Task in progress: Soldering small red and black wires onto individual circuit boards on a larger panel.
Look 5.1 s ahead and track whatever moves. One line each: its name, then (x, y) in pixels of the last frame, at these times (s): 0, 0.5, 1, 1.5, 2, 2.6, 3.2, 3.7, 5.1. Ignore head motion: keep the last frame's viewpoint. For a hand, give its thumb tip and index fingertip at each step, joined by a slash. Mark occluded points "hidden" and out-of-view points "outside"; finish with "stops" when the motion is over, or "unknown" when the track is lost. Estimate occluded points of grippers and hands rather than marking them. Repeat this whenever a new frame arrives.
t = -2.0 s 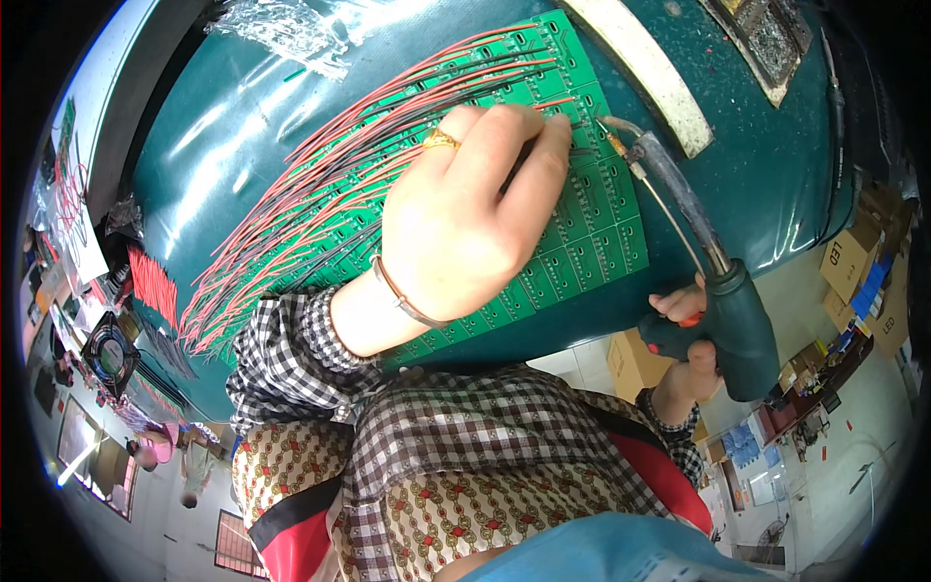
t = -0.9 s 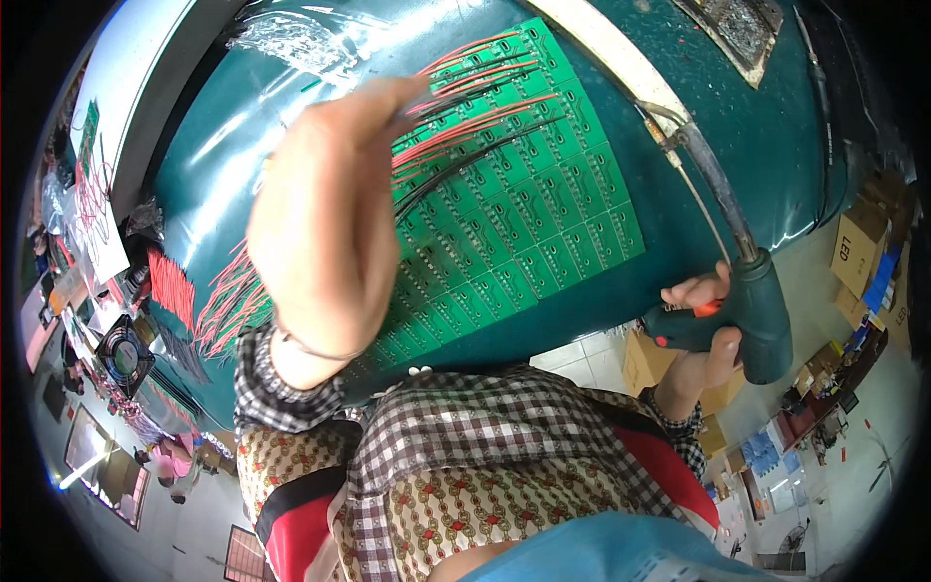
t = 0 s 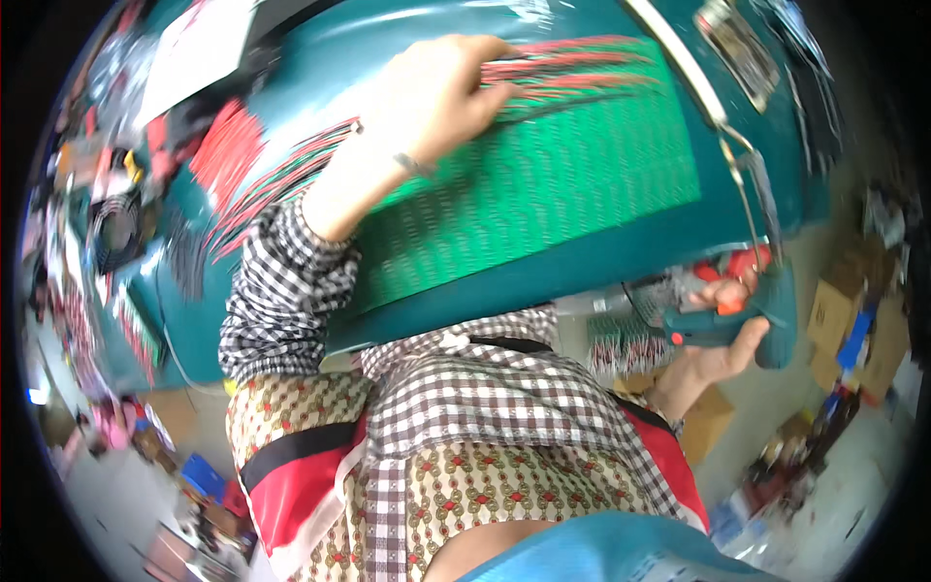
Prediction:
dark green soldering gun: (768, 288) (789, 265) (797, 281) (796, 275) (785, 269) (786, 270) (881, 380) (825, 285) (753, 236)
small bunch of red wires: hidden hidden hidden hidden hidden hidden hidden (336, 52) (406, 142)
few black wires: (365, 118) (239, 171) hidden hidden hidden hidden hidden hidden hidden
left hand: (513, 88)/(504, 50) (237, 184)/(238, 163) (322, 86)/(322, 72) (509, 117)/(504, 55) (547, 108)/(564, 64) (543, 114)/(553, 60) (360, 126)/(372, 87) (329, 68)/(323, 62) (426, 159)/(427, 115)
right hand: (767, 334)/(747, 269) (787, 295)/(766, 235) (798, 318)/(775, 250) (794, 311)/(767, 243) (786, 306)/(758, 241) (787, 306)/(757, 240) (887, 394)/(888, 339) (828, 315)/(806, 251) (768, 278)/(720, 216)

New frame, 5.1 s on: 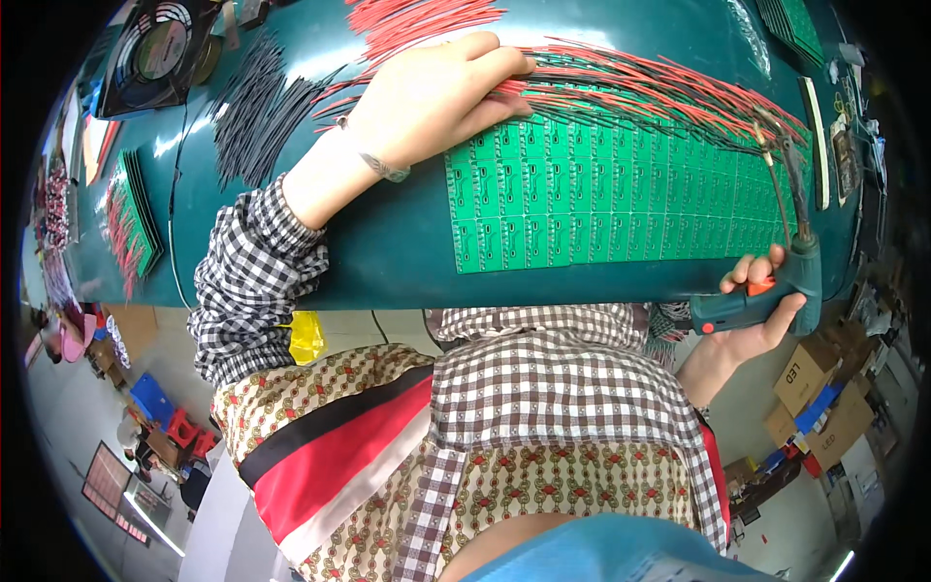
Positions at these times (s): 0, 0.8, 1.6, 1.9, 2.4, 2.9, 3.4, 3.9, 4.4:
dark green soldering gun: (797, 268) (860, 296) (686, 283) (679, 286) (672, 284) stops
small bunch of red wires: (502, 87) (391, 175) (418, 165) (430, 165) (435, 161) (438, 162) stops
left hand: (519, 111)/(534, 65) (415, 182)/(449, 152) (448, 172)/(474, 155) (461, 184)/(488, 159) (466, 179)/(492, 156) (470, 179)/(495, 155) (472, 175)/(499, 154) (475, 182)/(500, 155) (475, 182)/(500, 155)
right hand: (803, 307)/(772, 243) (853, 338)/(832, 247) (661, 346)/(643, 272) (651, 337)/(637, 269) (649, 332)/(635, 271) (621, 348)/(636, 268) (638, 333)/(635, 288) stops

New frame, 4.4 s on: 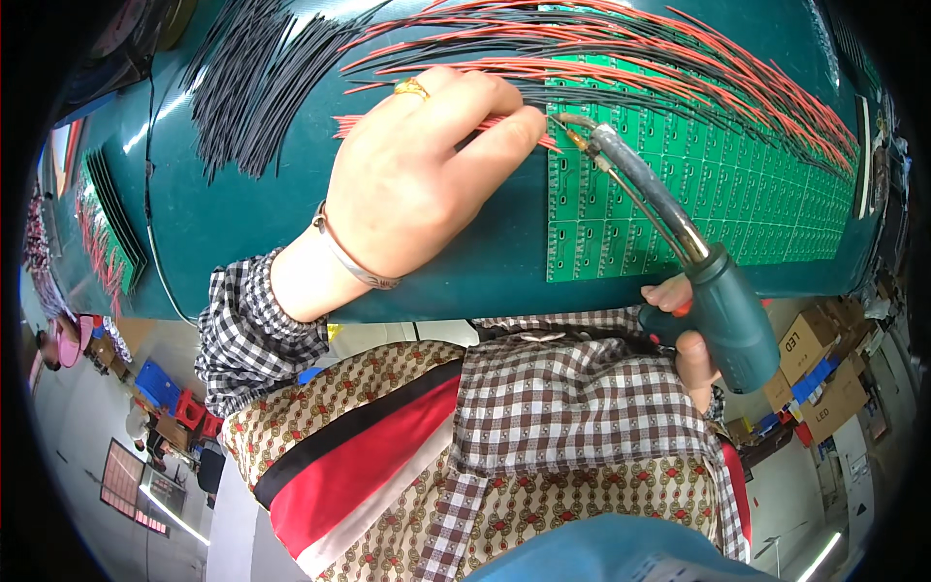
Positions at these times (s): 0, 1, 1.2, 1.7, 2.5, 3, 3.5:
dark green soldering gun: (719, 284) (723, 285) (731, 285) (745, 293) (723, 295) (718, 288) (726, 289)
left hand: (496, 156)/(531, 123) (497, 152)/(531, 123) (487, 136)/(532, 117) (499, 139)/(561, 115) (505, 150)/(550, 110) stops
right hand: (679, 349)/(674, 276) (692, 347)/(683, 267) (697, 353)/(684, 267) (721, 354)/(692, 265) (695, 352)/(682, 284) (672, 350)/(676, 281) (691, 352)/(679, 281)

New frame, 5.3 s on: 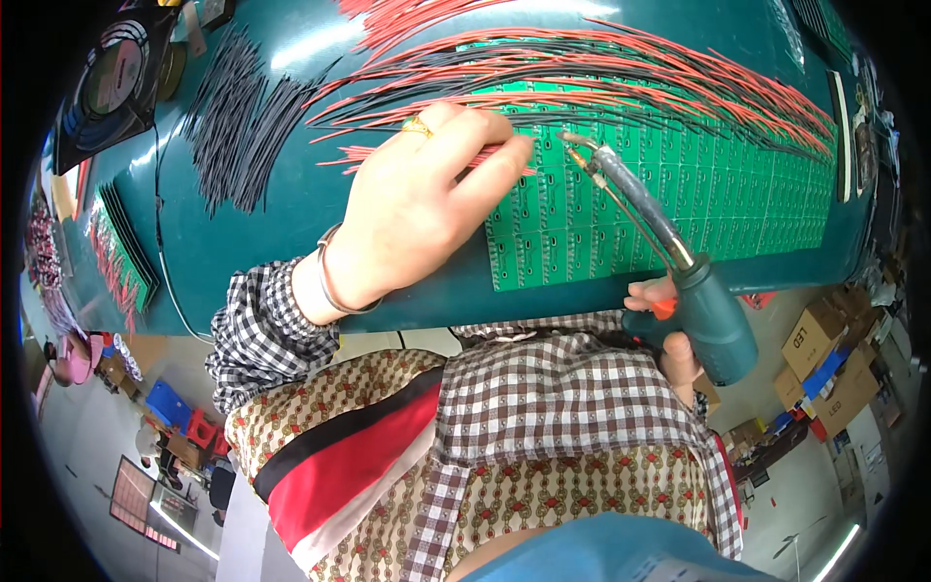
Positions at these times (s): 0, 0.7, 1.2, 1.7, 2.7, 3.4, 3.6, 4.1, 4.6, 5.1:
dark green soldering gun: (701, 290) (690, 285) (683, 284) (692, 289) (711, 285) (719, 277) (719, 276) (726, 294) (721, 295) (704, 292)
small bunch of red wires: (447, 157) (447, 157) (446, 159) (446, 156) (378, 88) (309, 99) (355, 71) outside (471, 150) (478, 159)
left hand: (490, 171)/(523, 142) (487, 169)/(526, 144) (485, 169)/(524, 143) (482, 170)/(522, 141) (399, 97)/(416, 58) (310, 122)/(315, 46) (351, 77)/(389, 17) (445, 17)/outside (497, 157)/(540, 129) (498, 169)/(543, 135)
right hand: (673, 344)/(654, 269) (644, 342)/(647, 282) (646, 338)/(642, 289) (653, 350)/(657, 284) (690, 341)/(659, 266) (699, 334)/(675, 248) (697, 329)/(679, 243) (706, 342)/(693, 257) (698, 348)/(677, 262) (680, 346)/(658, 273)

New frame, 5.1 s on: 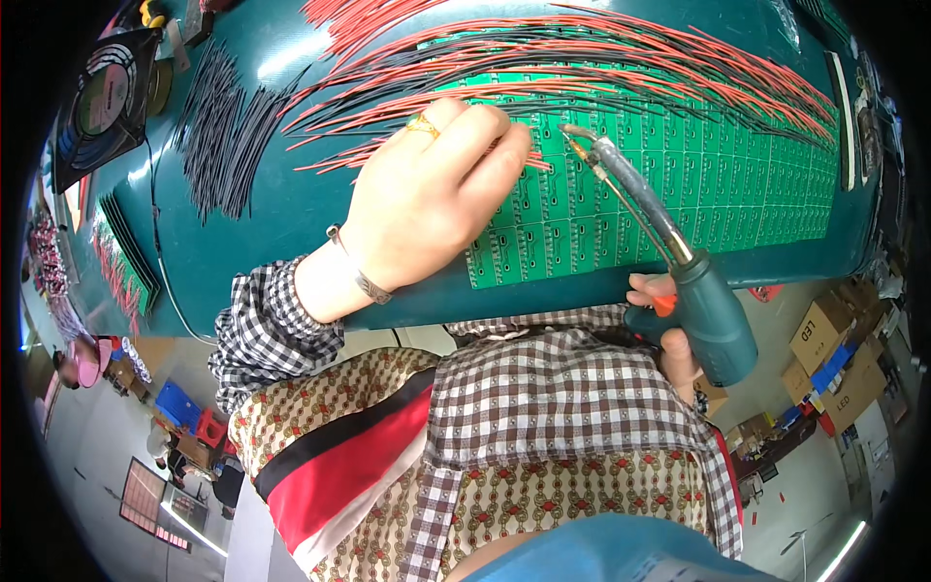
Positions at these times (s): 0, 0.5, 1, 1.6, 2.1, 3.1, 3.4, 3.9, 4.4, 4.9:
dark green soldering gun: (701, 288) (694, 287) (690, 283) (701, 284) (717, 285) (698, 289) (694, 287) (706, 291) (721, 293) (730, 291)
small bunch of red wires: (458, 157) (459, 155) (459, 155) (458, 154) (482, 149) (471, 160) (468, 163) (472, 155) (475, 147) (408, 95)
left hand: (481, 166)/(524, 130) (495, 174)/(521, 137) (496, 177)/(523, 137) (489, 168)/(522, 131) (492, 153)/(546, 127) unknown
right hand: (675, 345)/(654, 268) (646, 346)/(646, 286) (657, 337)/(646, 289) (664, 343)/(651, 279) (690, 340)/(668, 260) (660, 344)/(649, 293) (657, 341)/(648, 294) (672, 354)/(656, 292) (694, 348)/(668, 280) (709, 345)/(698, 255)

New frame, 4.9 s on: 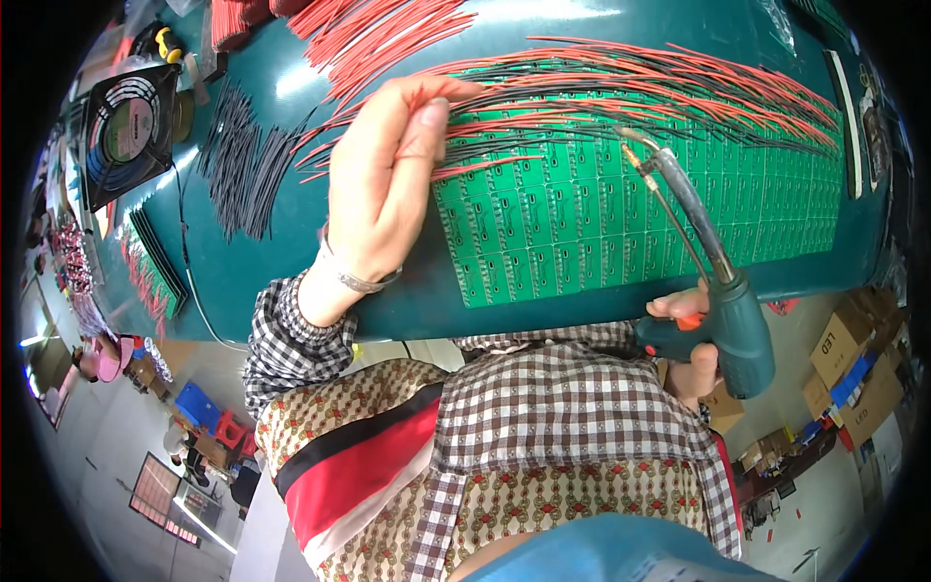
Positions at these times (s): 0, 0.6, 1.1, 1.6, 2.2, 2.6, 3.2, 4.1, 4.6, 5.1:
dark green soldering gun: (732, 304) (723, 288) (737, 297) (730, 301) (712, 301) (705, 301) (699, 297) (707, 301) (694, 290) (698, 295)
small bunch of red wires: (415, 124) (376, 13) (422, 16) (478, 163) (492, 158) (493, 160) (495, 165) (496, 162) (493, 160) hidden
left hand: (442, 116)/(466, 96) (378, 70)/(413, 23) (453, 40)/(458, 23) (501, 174)/(538, 145) (526, 172)/(541, 143) (509, 169)/(544, 140) (504, 182)/(547, 146) (505, 179)/(547, 146) (515, 179)/(545, 145) unknown
right hand: (708, 358)/(702, 269) (704, 333)/(700, 255) (708, 345)/(700, 268) (705, 353)/(701, 265) (688, 346)/(674, 275) (670, 349)/(658, 292) (651, 353)/(661, 291) (666, 353)/(660, 295) (661, 342)/(651, 298) (662, 342)/(651, 299)

